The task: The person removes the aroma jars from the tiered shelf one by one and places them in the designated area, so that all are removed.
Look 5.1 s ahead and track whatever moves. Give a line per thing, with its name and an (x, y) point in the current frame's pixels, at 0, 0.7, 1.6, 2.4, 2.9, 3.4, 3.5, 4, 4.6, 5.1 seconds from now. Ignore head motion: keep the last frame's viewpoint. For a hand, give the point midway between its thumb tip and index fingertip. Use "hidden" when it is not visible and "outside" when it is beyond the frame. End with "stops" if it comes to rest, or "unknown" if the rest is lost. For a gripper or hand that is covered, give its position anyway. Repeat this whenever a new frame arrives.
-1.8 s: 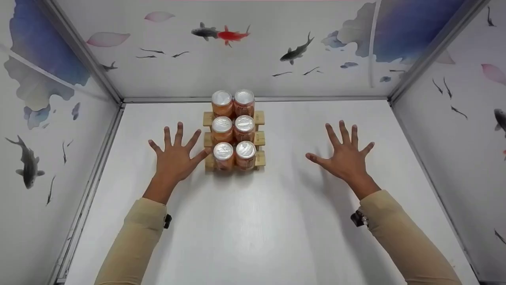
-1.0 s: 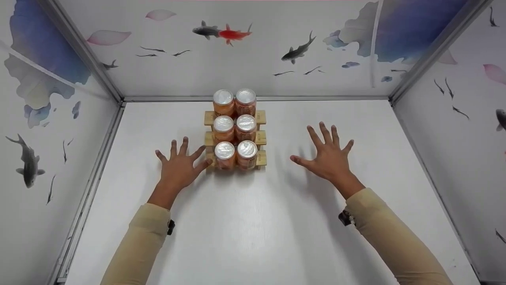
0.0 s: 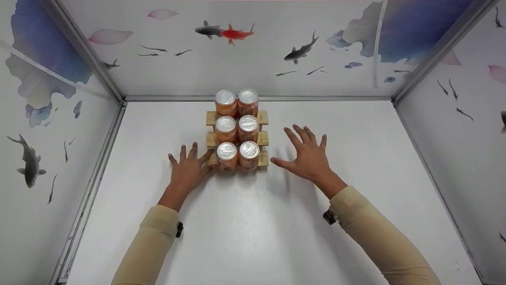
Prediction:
orange jar with silver lid: (249, 155) (249, 155) (249, 155) (249, 155) (249, 155) (250, 154) (251, 154) (258, 152) (263, 150) (271, 148)
right hand: (282, 144) (265, 150) (254, 154) (252, 153) (251, 154) (253, 153) (253, 152) (260, 152) (265, 150) (273, 149)

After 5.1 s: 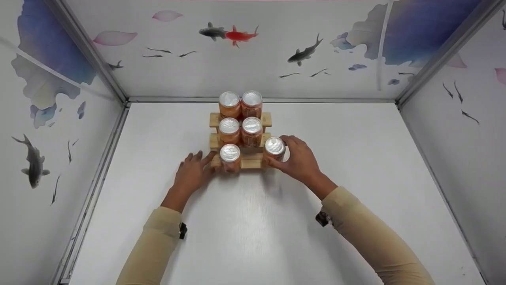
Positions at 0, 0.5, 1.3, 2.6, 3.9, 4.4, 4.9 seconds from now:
orange jar with silver lid: (274, 150) (283, 149) (291, 146) stops
right hand: (277, 151) (286, 148) (294, 146) stops

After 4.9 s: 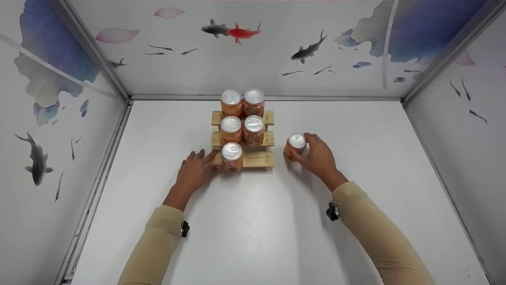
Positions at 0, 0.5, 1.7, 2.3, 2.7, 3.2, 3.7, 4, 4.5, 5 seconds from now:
right hand: (300, 145) (299, 141) (280, 143) (271, 147) (265, 152) (255, 155) (246, 158) (242, 157) (238, 156) (236, 156)

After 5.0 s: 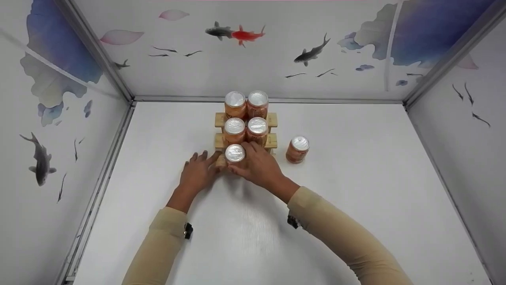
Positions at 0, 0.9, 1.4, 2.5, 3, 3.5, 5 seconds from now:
orange jar with silver lid: (236, 158) (237, 159) (243, 158) (263, 158) (272, 157) (278, 158) (299, 160)
right hand: (239, 157) (241, 159) (247, 158) (266, 159) (275, 159) (282, 159) (301, 160)

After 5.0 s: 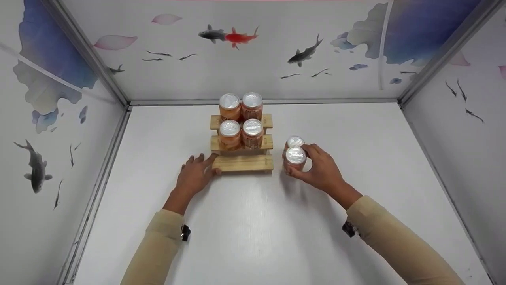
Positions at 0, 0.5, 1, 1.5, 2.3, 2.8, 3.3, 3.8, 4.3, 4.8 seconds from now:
orange jar with silver lid: (295, 160) (301, 161) (309, 160) (315, 155) (318, 148) stops
right hand: (297, 160) (303, 162) (311, 161) (318, 155) (322, 148) stops

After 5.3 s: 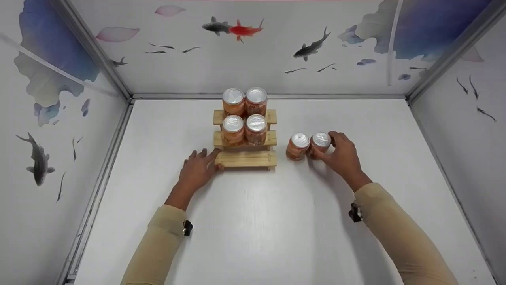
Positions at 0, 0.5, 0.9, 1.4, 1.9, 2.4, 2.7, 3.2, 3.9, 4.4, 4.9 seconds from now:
right hand: (323, 143) (323, 140) (316, 136) (303, 135) (290, 132) (278, 131) (272, 131) (263, 130) stops

